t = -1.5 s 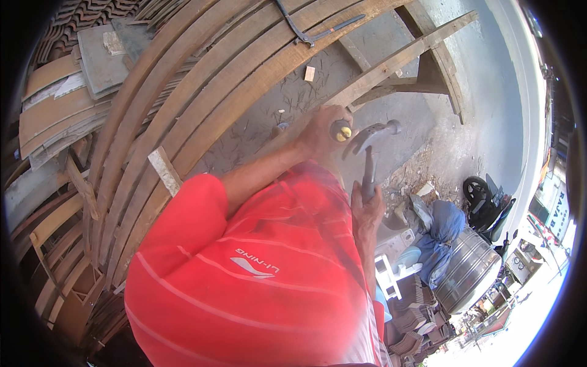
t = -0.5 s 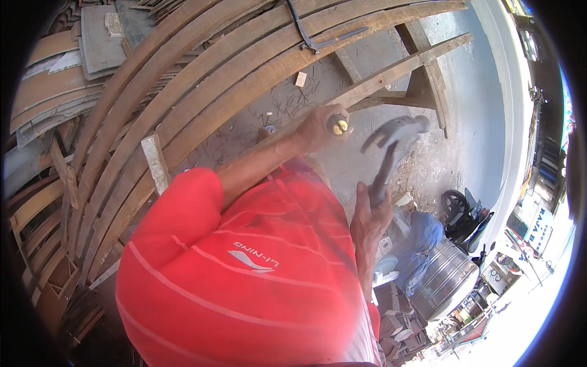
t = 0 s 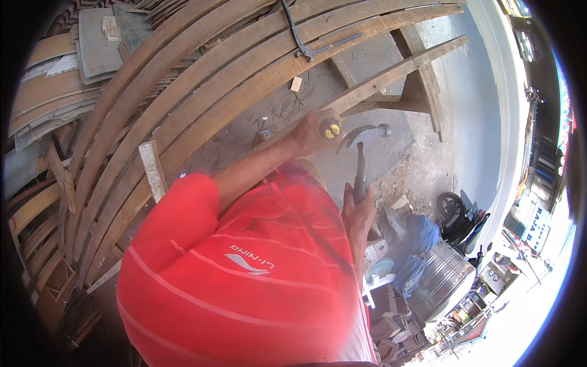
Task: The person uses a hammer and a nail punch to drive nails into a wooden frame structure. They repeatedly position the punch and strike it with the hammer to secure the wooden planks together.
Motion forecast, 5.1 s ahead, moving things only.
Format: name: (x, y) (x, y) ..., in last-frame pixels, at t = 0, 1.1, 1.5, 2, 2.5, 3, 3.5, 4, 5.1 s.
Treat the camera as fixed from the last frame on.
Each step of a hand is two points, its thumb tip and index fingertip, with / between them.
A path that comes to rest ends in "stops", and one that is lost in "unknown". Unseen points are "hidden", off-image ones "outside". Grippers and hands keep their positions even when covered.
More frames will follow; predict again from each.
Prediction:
claw hammer: (360, 165) (377, 123) (359, 39) (358, 45) stops
yellow and gray handled punch: (330, 129) (237, 112) (280, 124) (293, 117) (224, 91) stops
metal pincers: (305, 51) (305, 51) (305, 51) (305, 51) (320, 9) (356, 103) (338, 131) (342, 161) (335, 173)
long narrow wooden plank: (283, 136) (283, 136) (283, 136) (283, 136) (283, 136) (283, 136) (277, 143) (278, 147) (278, 148)
left hand: (340, 141)/(336, 130) (262, 115)/(250, 114) (290, 127)/(282, 117) (296, 120)/(292, 113) (248, 92)/(241, 69) (258, 121)/(238, 92) (255, 174)/(242, 151) (261, 175)/(251, 152) (264, 170)/(257, 150)
right hand: (347, 188)/(353, 195) (371, 140)/(373, 145) (363, 56)/(369, 48) (335, 54)/(325, 39) (337, 5)/outside (365, 85)/(348, 78) (354, 153)/(334, 145) (359, 181)/(345, 167) (343, 188)/(341, 174)

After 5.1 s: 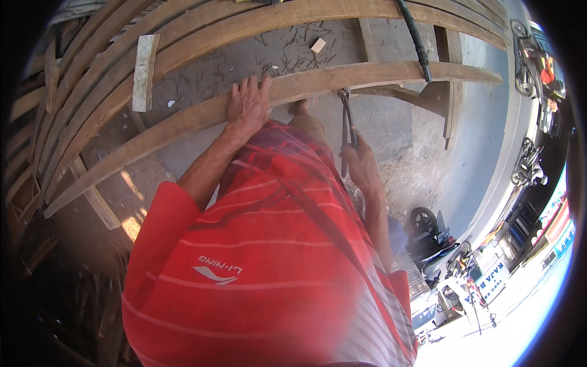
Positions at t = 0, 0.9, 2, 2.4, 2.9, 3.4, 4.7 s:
claw hammer: (410, 23) (410, 23) (410, 23) outside (420, 58) (384, 105) (369, 105)
yellow and gray handled punch: (257, 2) (257, 2) (257, 2) outside (255, 2) (306, 10) (328, 39)
metal pincers: (349, 127) (361, 119) outside outside stops
long narrow wooden plank: (289, 88) (285, 90) (278, 77) (292, 68) stops
left hand: (266, 104)/(268, 78) (264, 106)/(265, 85) (270, 97)/(262, 69) (272, 26)/outside (256, 12)/outside outside (334, 56)/(328, 40)
right hand: (350, 148)/(349, 135) (367, 144)/(365, 131) (346, 15)/outside (396, 20)/(403, 12) (407, 64)/(406, 64) (372, 112)/(369, 120) (359, 112)/(357, 105)

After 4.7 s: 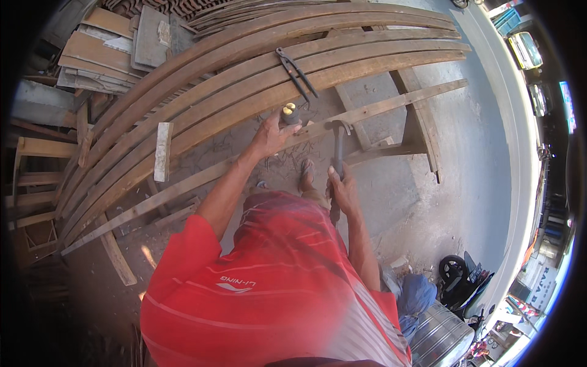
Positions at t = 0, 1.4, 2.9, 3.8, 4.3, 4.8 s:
claw hammer: (338, 161) (428, 183) (349, 164) (341, 167) (353, 119) (396, 96)
yellow and gray handled punch: (290, 115) (306, 123) (294, 117) (288, 112) (298, 109) (302, 112)
left hand: (297, 127)/(292, 116) (307, 137)/(305, 115) (307, 120)/(308, 118) (301, 105)/(297, 107) (315, 115)/(306, 115) (317, 119)/(308, 115)
right hand: (330, 168)/(331, 165) (355, 172)/(360, 161) (342, 177)/(345, 178) (338, 180)/(341, 184) (341, 146)/(349, 144) (353, 115)/(363, 114)

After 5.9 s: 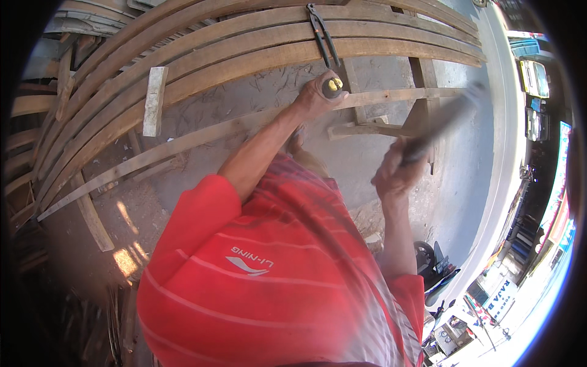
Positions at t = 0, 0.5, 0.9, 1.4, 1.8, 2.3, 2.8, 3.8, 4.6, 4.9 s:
claw hammer: (436, 128) (447, 162) (369, 105) (359, 52) (361, 46) (362, 46) (361, 45) (372, 53) stops
yellow and gray handled punch: (332, 87) (332, 88) (330, 88) (331, 84) (323, 74) (313, 91) (368, 89) (223, 45) (230, 59) (230, 59)
metal pincers: (323, 36) (323, 36) (323, 36) (323, 36) (323, 36) (323, 36) (323, 36) (348, 48) (350, 81) (331, 90)
left hand: (344, 96)/(342, 79) (347, 98)/(340, 86) (339, 101)/(334, 88) (334, 87)/(329, 91) (324, 77)/(322, 85) (313, 95)/(317, 92) (355, 94)/(354, 88) (232, 41)/(210, 27) (340, 93)/(334, 81) (317, 86)/(310, 82)
right hand: (387, 147)/(392, 149) (398, 146)/(399, 154) (360, 123)/(369, 123) (358, 71)/(365, 65) (361, 65)/(366, 60) (364, 65)/(368, 59) (363, 62)/(369, 55) (380, 50)/(376, 47) (353, 74)/(347, 66) (357, 62)/(345, 59)

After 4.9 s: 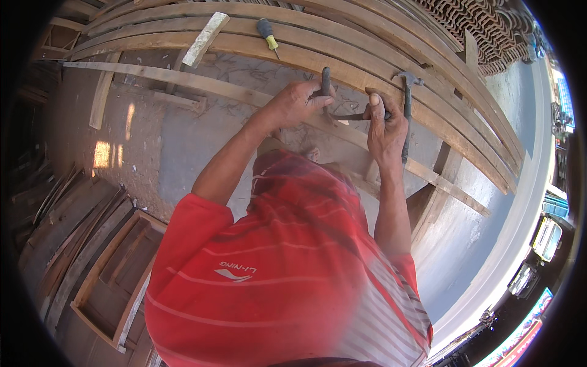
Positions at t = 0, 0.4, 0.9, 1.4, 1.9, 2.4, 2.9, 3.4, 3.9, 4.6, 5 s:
yellow and gray handled punch: (268, 35) (268, 35) (254, 40) (257, 38) (259, 36) (264, 42) (271, 37) (266, 35) stops
metal pincers: (338, 108) (338, 102) (332, 99) (310, 93) (267, 99) (329, 86) (342, 105) (318, 95) (263, 107) (336, 94) (344, 109)
left hand: (331, 102)/(329, 96) (325, 114)/(324, 103) (269, 42)/(238, 44) (274, 43)/(253, 41) (275, 46)/(255, 44) (274, 47)/(252, 45) (274, 43)/(267, 36) (274, 99)/(266, 69) (261, 105)/(265, 100) (259, 114)/(259, 92) (259, 114)/(259, 91)
right hand: (374, 96)/(369, 92) (335, 96)/(328, 88) (334, 95)/(324, 99) (294, 94)/(302, 102) (253, 103)/(268, 103) (332, 69)/(324, 85) (376, 94)/(351, 93) (315, 104)/(314, 104) (262, 110)/(272, 110) (366, 66)/(343, 73) (383, 93)/(363, 83)

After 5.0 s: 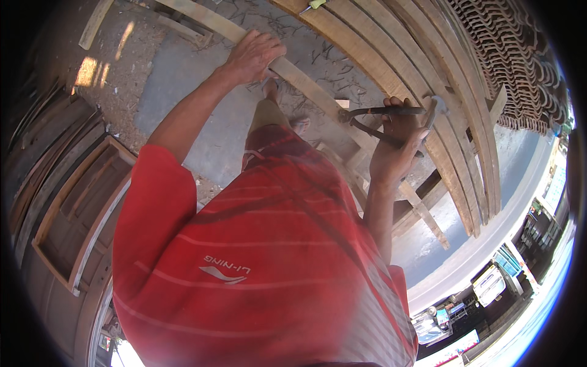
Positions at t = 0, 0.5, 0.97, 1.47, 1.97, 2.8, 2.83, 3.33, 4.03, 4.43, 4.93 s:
yellow and gray handled punch: (317, 4) (317, 4) (317, 4) (317, 4) (317, 4) (317, 4) (317, 4) (317, 4) (317, 4) (327, 1) (244, 8)
metal pincers: (378, 121) (311, 81) (272, 64) (372, 119) (355, 133) (280, 54) (272, 50) (346, 72) (418, 59) (390, 38) (398, 44)
left hand: (271, 76)/(281, 52) (273, 73)/(280, 57) (273, 72)/(281, 59) (273, 74)/(281, 52) (276, 78)/(280, 56) (273, 68)/(281, 52) (273, 67)/(282, 51) (279, 68)/(285, 57) (306, 39)/(304, 11) (318, 10)/outside (246, 27)/(260, 16)
right hand: (425, 128)/(404, 99) (331, 92)/(332, 96) (269, 66)/(285, 70) (430, 104)/(398, 85) (407, 126)/(383, 91) (278, 49)/(295, 59) (272, 47)/(291, 58) (409, 51)/(384, 55) (450, 112)/(442, 89) (406, 92)/(400, 91) (403, 141)/(417, 148)

